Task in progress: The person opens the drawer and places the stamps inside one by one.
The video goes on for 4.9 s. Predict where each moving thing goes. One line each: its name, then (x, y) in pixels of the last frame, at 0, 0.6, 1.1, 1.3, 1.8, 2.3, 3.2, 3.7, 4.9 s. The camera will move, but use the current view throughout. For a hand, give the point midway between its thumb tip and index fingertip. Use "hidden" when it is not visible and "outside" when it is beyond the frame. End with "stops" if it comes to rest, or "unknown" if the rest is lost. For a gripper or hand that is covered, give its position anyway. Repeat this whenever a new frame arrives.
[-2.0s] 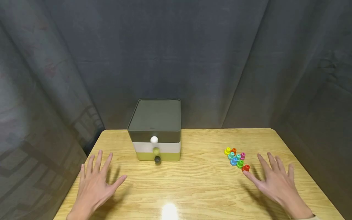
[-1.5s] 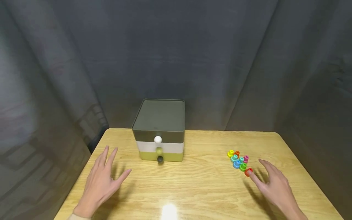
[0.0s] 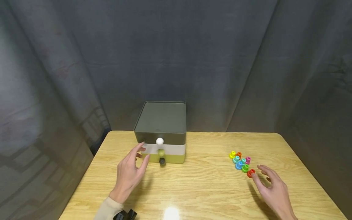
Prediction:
dark green drawer with white knob: (161, 138) (161, 138) (160, 138) (161, 138) (161, 138) (160, 142) (158, 149) (158, 152) (157, 154)
left hand: (147, 151) (157, 147) (162, 145) (163, 144) (162, 144) (162, 149) (159, 159) (158, 164) (134, 143)

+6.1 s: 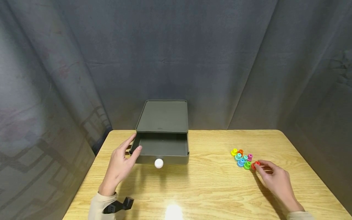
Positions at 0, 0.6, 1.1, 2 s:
red stamp: (255, 165) (250, 159) (246, 154) (241, 146)
right hand: (260, 165) (256, 158) (253, 152) (247, 145)

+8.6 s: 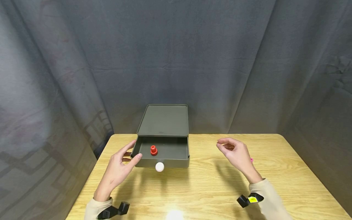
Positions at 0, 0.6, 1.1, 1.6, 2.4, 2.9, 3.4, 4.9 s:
green stamp: hidden hidden hidden (249, 168) (250, 169) (251, 169) (253, 165) (245, 155)
right hand: (221, 145) (237, 155) (245, 163) (249, 167) (254, 169) (255, 169) (256, 164) (248, 153)

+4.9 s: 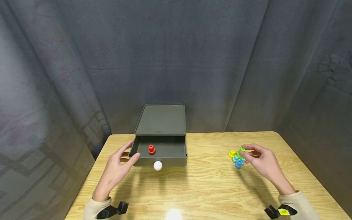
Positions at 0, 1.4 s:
green stamp: (241, 153) (213, 142)
right hand: (245, 151) (216, 142)

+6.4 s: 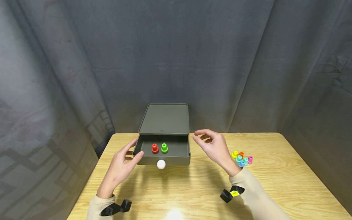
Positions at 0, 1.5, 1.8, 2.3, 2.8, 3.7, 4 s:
right hand: (196, 137) (228, 157) (233, 160) (243, 163) stops

